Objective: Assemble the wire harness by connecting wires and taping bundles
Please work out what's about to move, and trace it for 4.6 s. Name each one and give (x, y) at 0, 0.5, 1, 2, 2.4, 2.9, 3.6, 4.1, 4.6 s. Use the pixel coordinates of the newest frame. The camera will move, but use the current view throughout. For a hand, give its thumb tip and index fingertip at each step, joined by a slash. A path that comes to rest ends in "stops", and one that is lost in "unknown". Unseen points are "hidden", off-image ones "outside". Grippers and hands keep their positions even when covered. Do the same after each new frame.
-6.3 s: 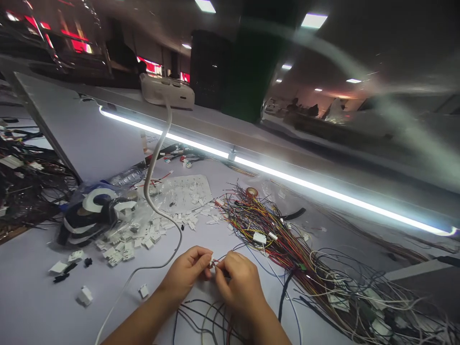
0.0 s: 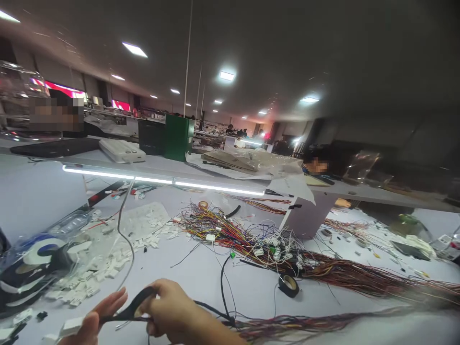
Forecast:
multicolored wire harness: (234, 327) (234, 327) (234, 318) (224, 339) (225, 334) (231, 335) (237, 337) (234, 339) (231, 338)
thin black tape roll: (144, 302) (155, 302) (160, 297) (177, 306) (158, 325) (191, 301) (178, 341) outside outside
right hand: (135, 316)/(131, 310) (140, 319)/(137, 311) (162, 300)/(154, 300) (174, 309)/(171, 298) (172, 337)/(153, 332) (186, 303)/(182, 298) (194, 313)/(189, 296) outside/(182, 309) outside/(174, 329)

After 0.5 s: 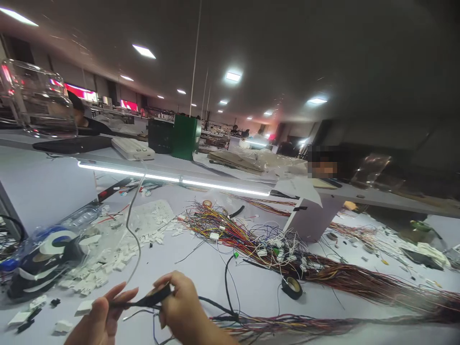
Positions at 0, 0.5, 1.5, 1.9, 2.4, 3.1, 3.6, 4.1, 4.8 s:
multicolored wire harness: (236, 323) (236, 314) (226, 333) (228, 328) (233, 331) (239, 332) (236, 334) (233, 333) (241, 331)
thin black tape roll: (160, 294) (165, 289) (181, 300) (163, 316) (194, 295) (182, 333) outside outside (188, 330)
left hand: (105, 293)/(121, 286) (114, 281)/(128, 271) (151, 292)/(161, 287) (157, 281)/(163, 283) (154, 281)/(161, 277) (177, 289)/(183, 291) (180, 298)/(186, 307) (179, 291)/(184, 300) (193, 296)/(199, 299)
right hand: (146, 309)/(143, 302) (167, 293)/(159, 292) (178, 302)/(175, 291) (176, 328)/(158, 322) (190, 297)/(186, 292) (197, 307)/(192, 290) (194, 339)/(186, 302) outside/(178, 321) (200, 327)/(198, 302)

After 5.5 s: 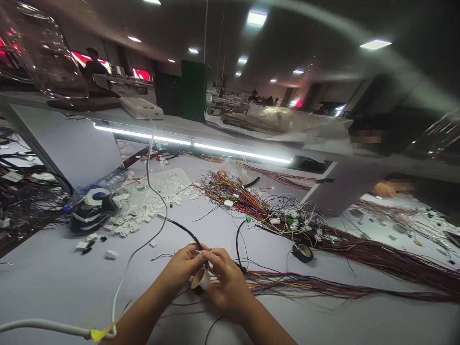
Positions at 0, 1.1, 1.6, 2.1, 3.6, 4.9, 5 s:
multicolored wire harness: (246, 278) (246, 278) (243, 279) (243, 278) (234, 275) (229, 270) (230, 270)
left hand: (209, 251)/(211, 252) (211, 249)/(206, 261) (199, 243)/(203, 245) (175, 280)/(179, 280) (157, 265)/(166, 261) (168, 242)/(170, 248) (168, 243)/(169, 251)
right hand: (212, 284)/(202, 257) (190, 318)/(189, 323) unknown

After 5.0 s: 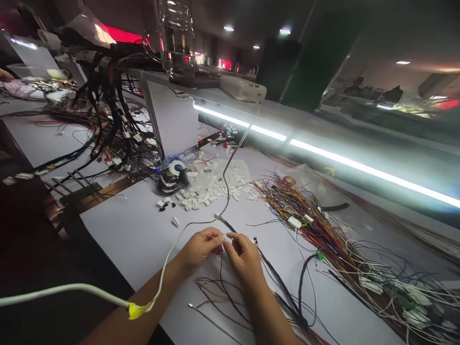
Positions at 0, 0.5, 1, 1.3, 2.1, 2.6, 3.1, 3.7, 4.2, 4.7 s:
multicolored wire harness: (293, 321) (299, 325) (301, 324) (301, 325) (301, 328) (303, 327) (303, 328) (315, 332) (318, 335) (307, 336)
left hand: (223, 238)/(222, 246) (222, 239)/(223, 239) (224, 240)/(225, 246) (224, 242)/(226, 245) (225, 242)/(224, 241) (224, 239)/(224, 244) (226, 242)/(223, 240) (226, 241)/(224, 233) unknown
right hand: (226, 242)/(225, 239) (232, 245)/(230, 249) (231, 247)/(230, 251) (231, 248)/(229, 251) (228, 243)/(224, 244) (231, 244)/(225, 243) (231, 246)/(226, 250) (226, 241)/(223, 240) (230, 259)/(223, 254) (232, 259)/(226, 249)

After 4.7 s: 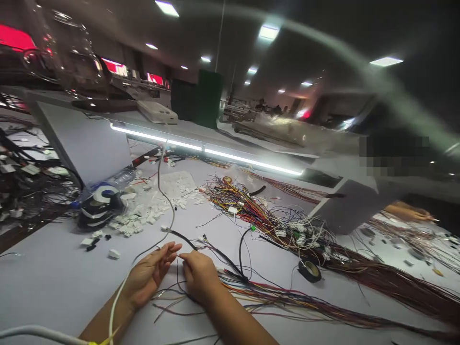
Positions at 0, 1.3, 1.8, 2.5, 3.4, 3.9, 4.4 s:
multicolored wire harness: (244, 287) (191, 254) (188, 251) (187, 254) (198, 259) (255, 291) (255, 291)
thick black tape roll: hidden hidden hidden hidden (181, 196) (202, 264) (236, 275)
left hand: (170, 249)/(174, 244) (168, 240)/(174, 246) (168, 242)/(180, 248) (169, 241)/(179, 249) (168, 242)/(173, 244) (199, 257)/(200, 241) (238, 261)/(232, 248)
right hand: (187, 264)/(180, 258) (151, 195)/(152, 196) (132, 193)/(137, 200) (125, 210)/(127, 207) (186, 193)/(185, 196) (215, 242)/(206, 261) unknown

